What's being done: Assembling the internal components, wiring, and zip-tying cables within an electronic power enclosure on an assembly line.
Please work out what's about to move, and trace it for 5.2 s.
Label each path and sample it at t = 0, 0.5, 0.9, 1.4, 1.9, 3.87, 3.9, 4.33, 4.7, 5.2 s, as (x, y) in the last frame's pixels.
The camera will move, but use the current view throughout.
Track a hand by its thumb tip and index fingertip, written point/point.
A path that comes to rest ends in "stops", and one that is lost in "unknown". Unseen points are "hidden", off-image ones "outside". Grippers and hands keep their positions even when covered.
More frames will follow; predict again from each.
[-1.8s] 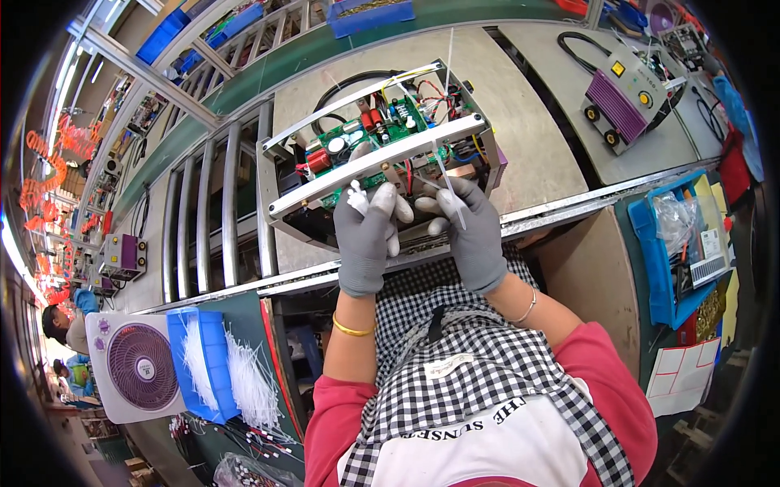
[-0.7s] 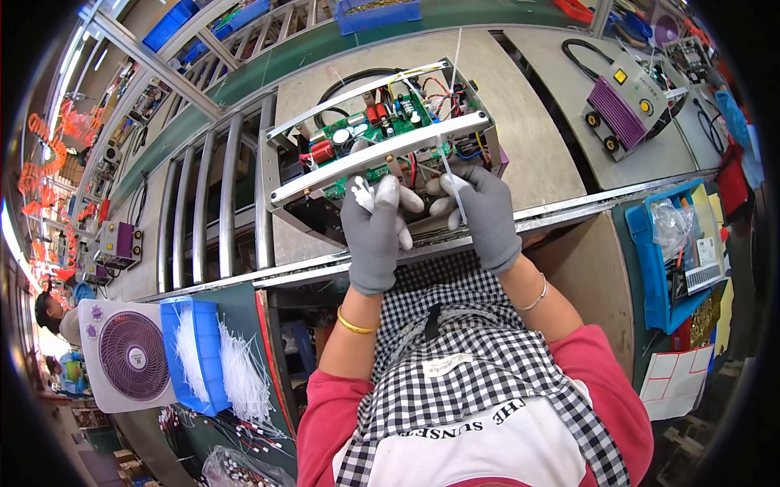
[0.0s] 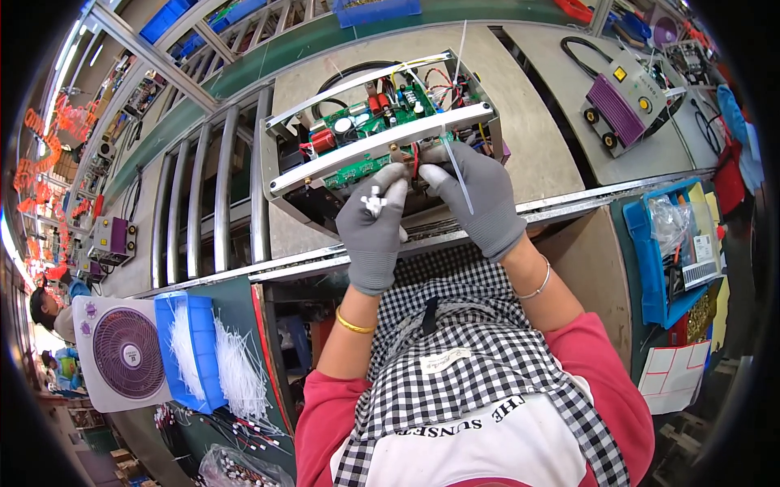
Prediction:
open power enclosure with green circuit boards: (383, 140) (383, 140) (383, 140) (383, 140) (383, 140) (412, 128) (412, 128) (411, 127) (412, 130) (407, 142)
small bunch of white zip ties: (374, 203) (390, 188) (389, 188) (396, 188) (402, 198) (405, 168) (406, 168) (410, 162) (415, 164) (445, 240)
white zip tie: (420, 173) (413, 178) (411, 179) (415, 178) (416, 176) (442, 160) (442, 160) (444, 156) (450, 161) (459, 168)
left hand: (397, 186)/(399, 172) (394, 190)/(397, 164) (397, 193)/(396, 170) (412, 188)/(404, 169) (412, 191)/(398, 183) (420, 168)/(398, 131) (417, 172)/(400, 129) (424, 167)/(395, 126) (424, 162)/(403, 113) (440, 241)/(434, 200)
right hand: (431, 172)/(433, 161) (431, 183)/(428, 171) (429, 185)/(430, 171) (427, 189)/(428, 179) (437, 190)/(436, 182) (472, 156)/(464, 155) (472, 156)/(464, 154) (468, 156)/(458, 154) (459, 167)/(443, 168) (455, 248)/(456, 216)

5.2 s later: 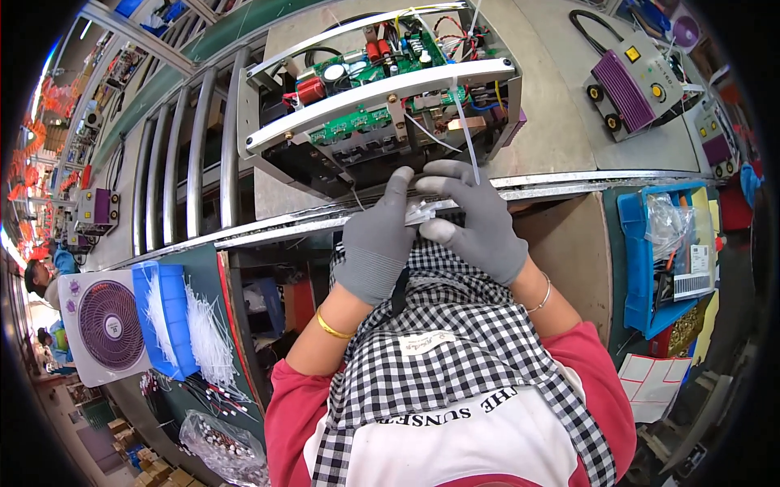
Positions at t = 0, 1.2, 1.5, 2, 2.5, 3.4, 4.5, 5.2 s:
small bunch of white zip ties: (419, 213) (391, 180) (393, 179) (392, 180) (394, 174) (399, 173) (396, 183) (390, 183)
white zip tie: hidden (450, 153) (448, 152) (436, 146) (432, 147) (426, 150) (417, 161) (412, 163)
left hand: (414, 213)/(409, 168) (418, 174)/(421, 185) (419, 173)/(422, 178) (417, 172)/(420, 176) (416, 161)/(419, 169) (418, 164)/(420, 167) (415, 173)/(422, 182) (395, 159)/(403, 174)
right hand: (427, 224)/(430, 188) (484, 150)/(487, 137) (481, 148)/(483, 139) (469, 150)/(470, 139) (453, 155)/(458, 143) (435, 155)/(435, 139) (433, 165)/(431, 150) (433, 167)/(433, 152)

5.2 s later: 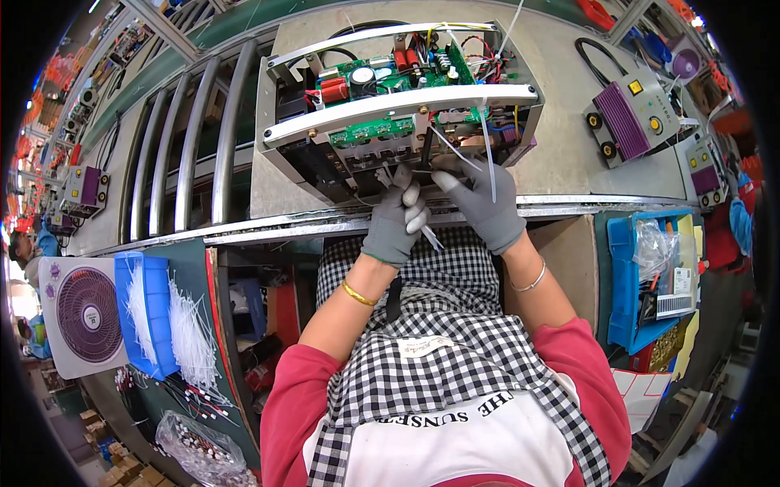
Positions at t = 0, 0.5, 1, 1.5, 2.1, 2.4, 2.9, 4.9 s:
open power enclosure with green circuit boards: (397, 112) (397, 112) (397, 112) (397, 112) (397, 112) (397, 112) (398, 116) (328, 103)
small bunch of white zip ties: (396, 190) (396, 187) (395, 188) (394, 184) (401, 178) (413, 173) (413, 183) (364, 246)
white zip tie: (420, 172) (423, 171) (422, 172) (424, 172) (428, 194) hidden hidden hidden
left hand: (403, 167)/(409, 182) (406, 166)/(415, 185) (407, 166)/(417, 183) (414, 166)/(421, 183) (428, 172)/(417, 187) (421, 176)/(409, 171) (420, 179)/(408, 171) (349, 218)/(303, 179)
right hand: (443, 178)/(443, 164) (442, 176)/(445, 165) (443, 178)/(446, 167) (443, 179)/(444, 168) (440, 211)/(442, 204) (461, 168)/(456, 167) (415, 191)/(416, 182) (407, 68)/(407, 61)

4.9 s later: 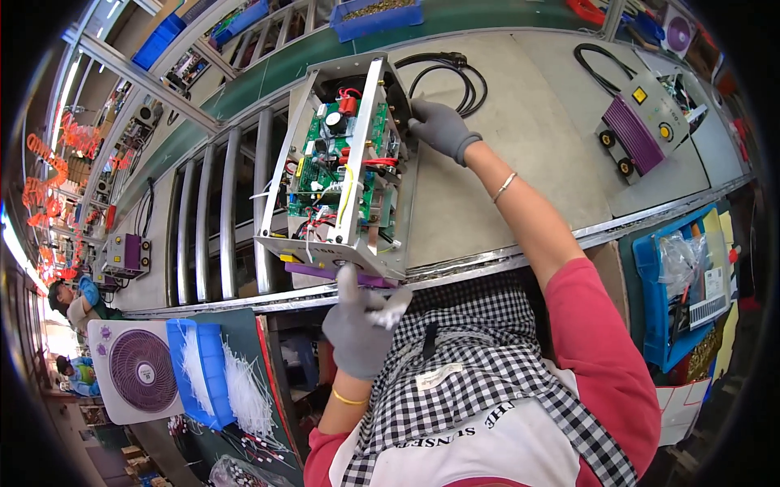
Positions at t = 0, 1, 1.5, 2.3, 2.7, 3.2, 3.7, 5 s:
small bunch of white zip ties: (390, 312) (344, 252) (342, 243) (325, 239) (327, 240) (319, 243) stops
left hand: (375, 287)/(328, 259) (346, 257)/(336, 240) (351, 239)/(347, 243) (341, 239)/(343, 243) (343, 242)/(341, 240) (337, 237)/(340, 248) (336, 239)/(339, 248) (334, 242)/(332, 247)
right hand: (413, 121)/(412, 112) (374, 260)/(370, 247) (360, 250)/(361, 251) (383, 238)/(382, 228) stops

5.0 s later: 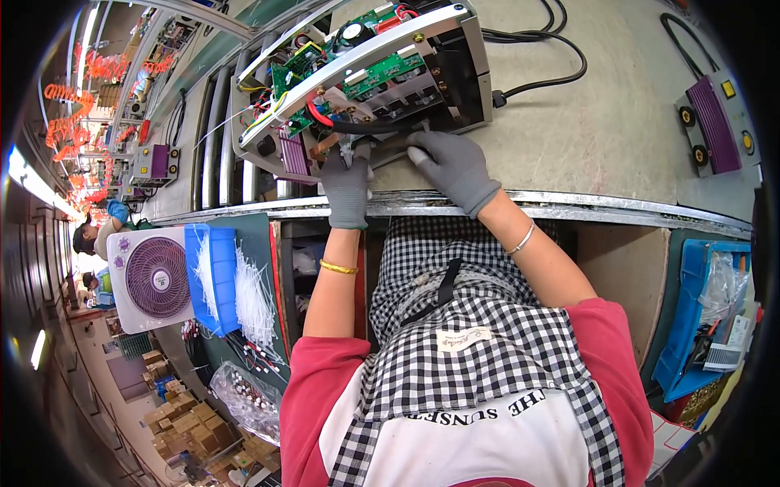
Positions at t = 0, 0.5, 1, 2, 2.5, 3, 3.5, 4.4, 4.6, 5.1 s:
small bunch of white zip ties: (347, 150) (346, 151) (351, 147) (365, 162) (385, 151) (388, 150) (356, 161) (360, 169) (368, 169) (389, 151)
white zip tie: hidden hidden hidden hidden hidden hidden (411, 126) (377, 132) (380, 132) (387, 127)
left hand: (364, 152)/(362, 157) (363, 156)/(356, 161) (366, 153)/(363, 162) (386, 147)/(368, 137) (392, 147)/(371, 148) (390, 144)/(371, 142) (382, 145)/(380, 142) (381, 149)/(379, 145) (396, 161)/(405, 167) (410, 138)/(410, 135)

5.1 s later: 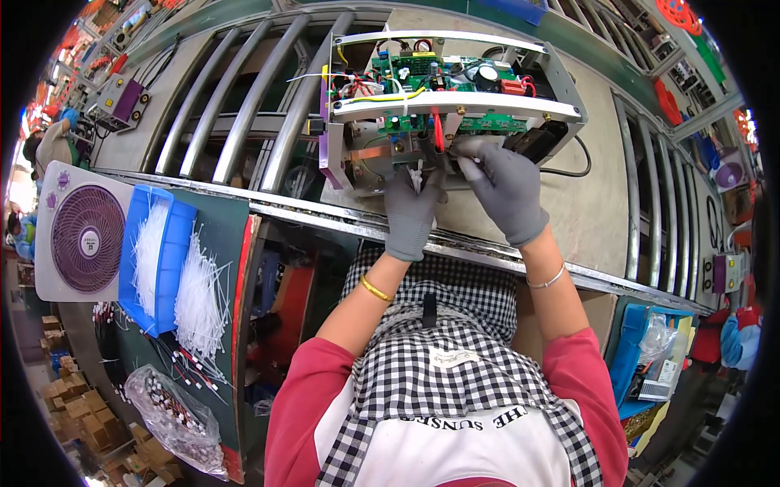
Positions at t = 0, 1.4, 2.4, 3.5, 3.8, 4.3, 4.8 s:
small bunch of white zip ties: (416, 179) (402, 168) (411, 186) (412, 164) (422, 161) (438, 164) (451, 171)
white zip tie: (446, 158) (445, 157) (445, 166) (443, 160) (446, 164) (459, 168) hidden
left hand: (442, 174)/(440, 171) (425, 172)/(424, 181) (428, 171)/(431, 174) (445, 160)/(424, 153) (447, 157)/(423, 153) (444, 171)/(439, 160) (453, 169)/(450, 151)
right hand: (466, 160)/(467, 150) (461, 169)/(463, 159) (461, 184)/(463, 174) (449, 188)/(450, 180) (451, 188)/(454, 178) (448, 194)/(452, 185) (492, 164)/(517, 127)

